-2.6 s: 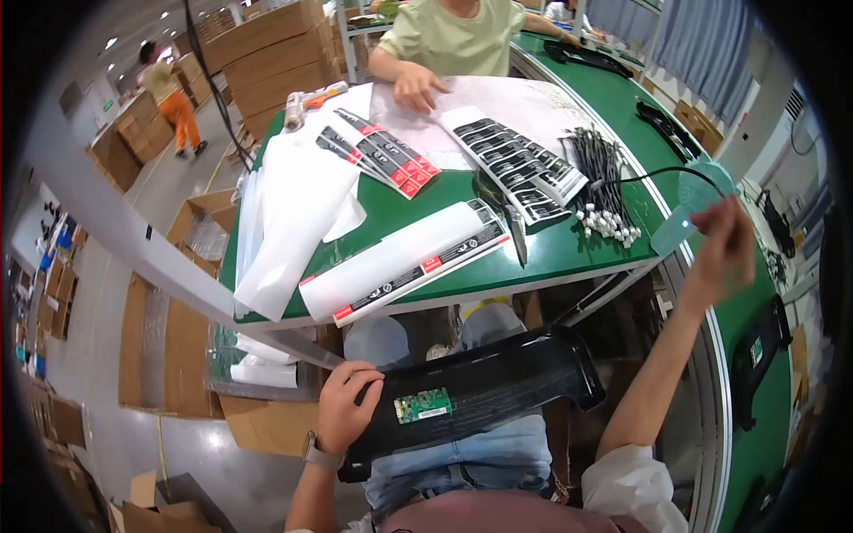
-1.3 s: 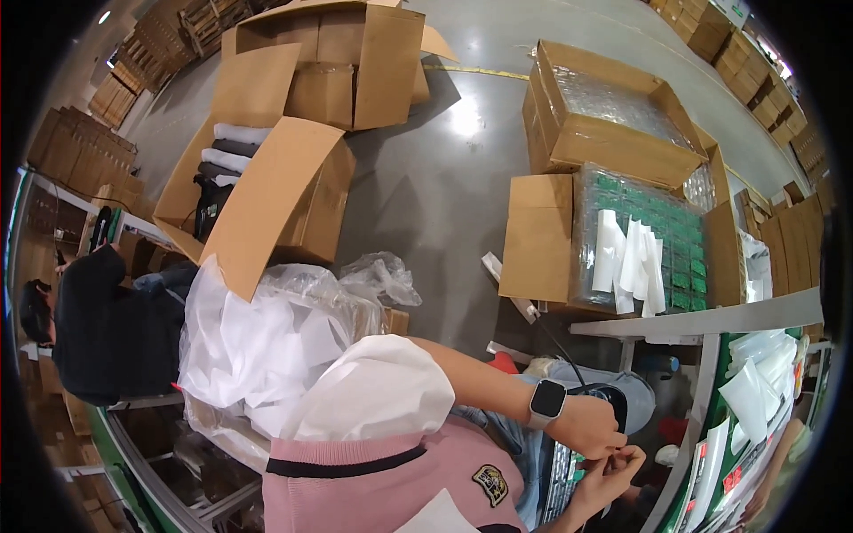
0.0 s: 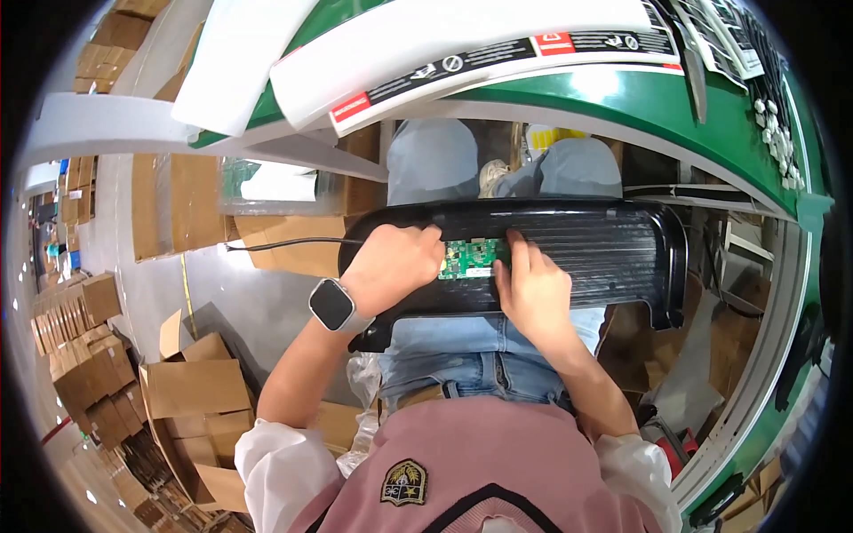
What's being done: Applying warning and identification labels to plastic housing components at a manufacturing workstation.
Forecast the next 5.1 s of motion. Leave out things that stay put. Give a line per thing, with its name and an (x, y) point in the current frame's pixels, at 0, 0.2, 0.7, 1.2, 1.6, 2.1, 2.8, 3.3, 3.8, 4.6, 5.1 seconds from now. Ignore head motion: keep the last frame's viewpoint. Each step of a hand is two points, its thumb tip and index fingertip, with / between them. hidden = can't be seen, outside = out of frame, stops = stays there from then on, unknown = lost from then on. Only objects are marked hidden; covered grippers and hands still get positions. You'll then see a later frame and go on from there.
black plastic housing with circuit board: (517, 264) (521, 263) (542, 261) (523, 252) (544, 285) (718, 392) hidden hidden hidden hidden hidden
black plastic housing with circuit board: hidden hidden (821, 316) (821, 316) (821, 316) (821, 316) (821, 316) hidden (807, 392) (613, 291) (553, 281)
left hand: (420, 258)/(419, 257) (421, 256)/(423, 251) (429, 253)/(452, 244) (416, 225)/(421, 190) (384, 248)/(392, 236) (608, 499)/(627, 507) unknown
right hand: (501, 262)/(516, 229) (500, 261)/(514, 230) (495, 270)/(507, 236) (539, 262)/(544, 230) (662, 282)/(677, 246) (675, 526)/(684, 516) (737, 497)/(740, 487) (736, 505)/(747, 490) (722, 516)/(729, 508) unknown

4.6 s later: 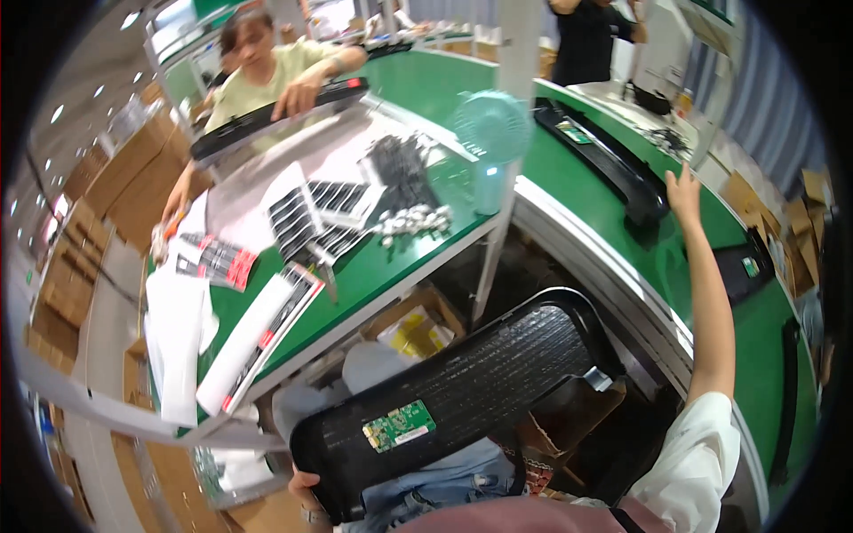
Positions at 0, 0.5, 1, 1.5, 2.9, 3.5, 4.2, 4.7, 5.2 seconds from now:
black plastic housing with circuit board: (453, 397) (418, 426) (393, 424) (369, 416) (410, 434) (423, 427) stops
black cable with white connectors: hidden hidden (356, 185) (348, 273) (289, 473) (284, 454) (291, 461) stops
white label backing sheet: (249, 340) (249, 340) (249, 340) (249, 340) (249, 340) (249, 340) (249, 338) (239, 358) (267, 412)
left hand: (308, 477)/(313, 436) (316, 481)/(308, 471) (287, 463)/(284, 458) (339, 401)/(340, 390) (354, 456)/(350, 454) (362, 450)/(365, 442) (248, 339)/(237, 338) (252, 370)/(229, 343) (265, 379)/(240, 329)
right hand: (671, 167)/(680, 162) (414, 251)/(432, 247) (416, 163)/(432, 174) (554, 252)/(548, 241) (399, 430)/(393, 416) (397, 438)/(393, 414) (313, 341)/(306, 323) (297, 319)/(283, 298) (254, 351)/(243, 342)

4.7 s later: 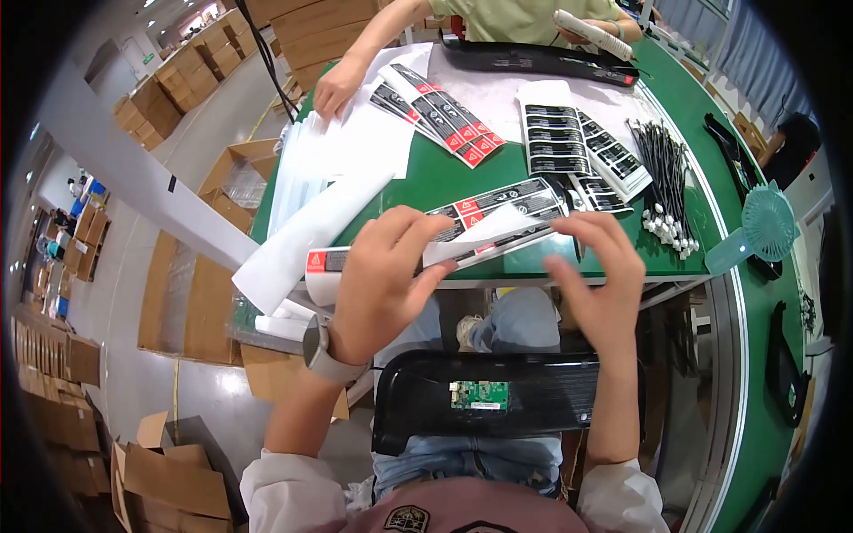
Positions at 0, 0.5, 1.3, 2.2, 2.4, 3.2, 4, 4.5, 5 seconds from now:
black plastic housing with circuit board: (507, 397) (507, 397) (507, 397) (507, 397) (507, 397) (507, 397) (513, 398) (512, 367) (494, 375)
white label backing sheet: (446, 247) (447, 330) (480, 299) (433, 230) (417, 172) (179, 305) (298, 324) stops
white label backing sheet: (307, 240) (307, 240) (307, 240) (307, 240) (307, 240) (239, 324) hidden hidden hidden
black and red warning label: hidden (431, 313) (460, 308) (624, 397) (618, 316) (586, 335) (524, 306) (528, 307) (461, 390)
left hand: (453, 270)/(454, 224) (479, 296)/(476, 217) (472, 286)/(472, 221) (390, 194)/(411, 195) (409, 149)/(415, 149) (173, 333)/(183, 330) (288, 332)/(289, 328) (390, 367)/(412, 340) (408, 388)/(417, 375)
right hand: (551, 252)/(558, 223) (480, 254)/(476, 236) (491, 280)/(498, 264) (675, 372)/(671, 358) (638, 382)/(671, 331) (617, 373)/(622, 365) (542, 359)/(534, 321) (555, 378)/(561, 351) (522, 390)/(525, 386)

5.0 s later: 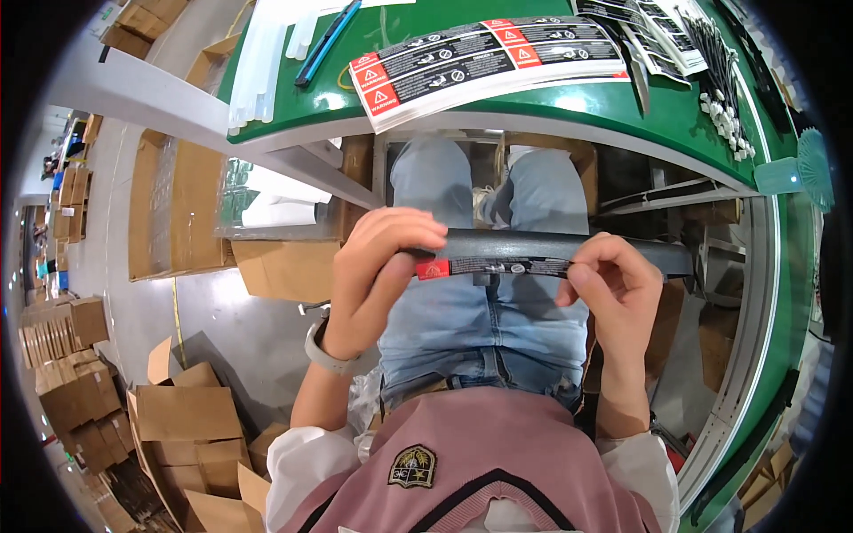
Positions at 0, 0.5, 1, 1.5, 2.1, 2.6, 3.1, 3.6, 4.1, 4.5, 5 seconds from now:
black plastic housing with circuit board: (520, 251) (517, 263) (510, 275) (504, 276) (516, 278) (533, 246) (739, 340) (820, 285) (814, 210) stops
black plastic housing with circuit board: (785, 412) (785, 412) (785, 412) (785, 412) (785, 412) (785, 412) (785, 412) (785, 412) (802, 386) (724, 514) outside
black and red warning label: (490, 266) (481, 270) (471, 283) (467, 286) (465, 290) (439, 250) hidden hidden hidden hidden hidden
left hand: (420, 263)/(432, 245) (425, 253)/(407, 264) (417, 268)/(398, 282) (412, 272)/(368, 284) (409, 271)/(366, 282) (378, 236)/(354, 252) (404, 259)/(400, 253) (534, 305)/(531, 303) (539, 287)/(537, 284) (550, 287)/(545, 284) (549, 304)/(544, 298)
right hand: (571, 272)/(575, 266) (536, 270)/(547, 274) (527, 281)/(542, 283) (529, 280)/(540, 287) (532, 287)/(552, 289) (606, 285)/(595, 252) (720, 451)/(730, 448) (806, 312)/(807, 313) (773, 353)/(778, 363) (695, 516)/(693, 521) (783, 369)/(796, 373)

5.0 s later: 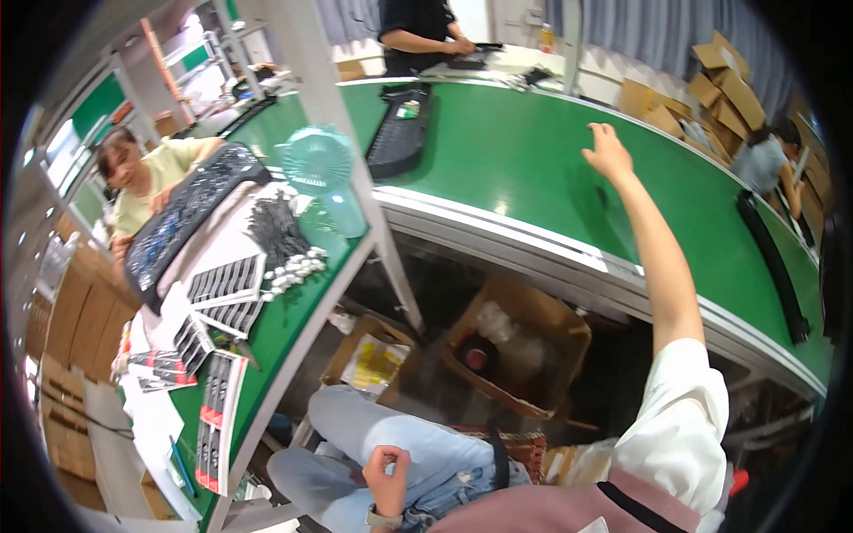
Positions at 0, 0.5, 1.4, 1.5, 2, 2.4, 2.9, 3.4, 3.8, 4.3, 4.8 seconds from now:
black plastic housing with circuit board: (400, 129) (398, 160) hidden hidden hidden hidden hidden hidden hidden hidden hidden
black plastic housing with circuit board: hidden hidden hidden hidden hidden hidden hidden (422, 162) (521, 138) (569, 235) (425, 434)
black and red warning label: hidden hidden hidden hidden hidden (247, 367) (245, 369) (414, 190) (546, 107) (633, 180) (480, 512)
left hand: (406, 453)/(399, 455) (369, 452)/(362, 451) (233, 371)/(217, 357) (235, 371)/(220, 357) (239, 371)/(227, 359) (248, 376)/(230, 361) (250, 379)/(231, 362) (176, 384)/(214, 364) (215, 411)/(218, 409) (315, 326)/(355, 327) (294, 430)/(304, 416)
right hand: (589, 151)/(596, 127) (422, 163)/(430, 141) (247, 350)/(236, 346) (247, 349)/(237, 346) (249, 354)/(241, 348) (253, 357)/(245, 351) (252, 361)/(242, 357) (430, 190)/(432, 163) (559, 160)/(559, 117) (647, 261)/(677, 197) (519, 449)/(504, 460)

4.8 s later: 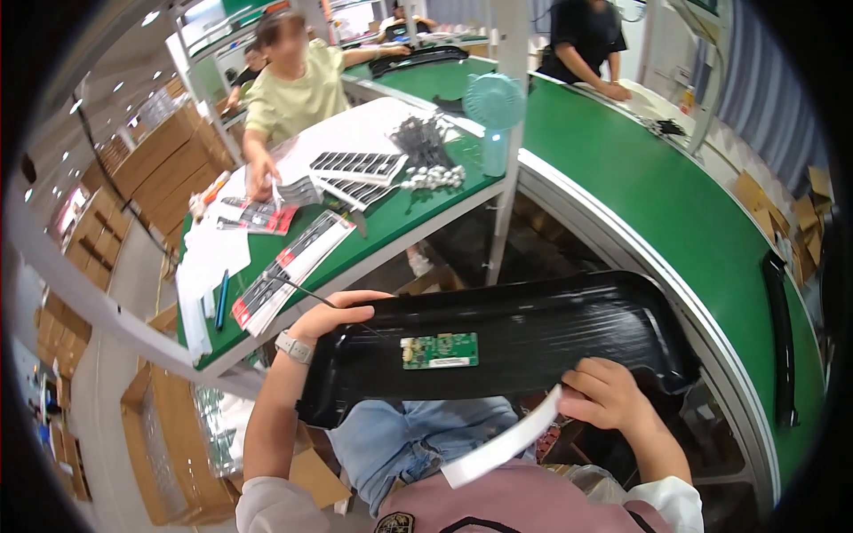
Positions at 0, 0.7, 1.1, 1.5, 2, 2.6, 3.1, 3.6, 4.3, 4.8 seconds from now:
black plastic housing with circuit board: (493, 346) (384, 359) (372, 384) (343, 384) (340, 388) (339, 396) (344, 391) (350, 392) (384, 368) (706, 214)
black and red warning label: (504, 444) (366, 319) (356, 360) (339, 389) (330, 410) (333, 417) (331, 417) (335, 419) (320, 412) hidden
left hand: (366, 304)/(380, 299) (330, 427)/(296, 396) (314, 401)/(300, 395) (299, 406)/(303, 406) (305, 419)/(300, 430) (313, 425)/(301, 436) (313, 426)/(292, 434) unknown
right hand: (563, 397)/(556, 391) (429, 332)/(387, 309) (404, 355)/(367, 339) (366, 364)/(361, 356) (357, 387)/(364, 384) (360, 393)/(365, 388) (359, 394)/(365, 388) (362, 393)/(363, 384) (464, 315)/(441, 303) (734, 287)/(742, 281)

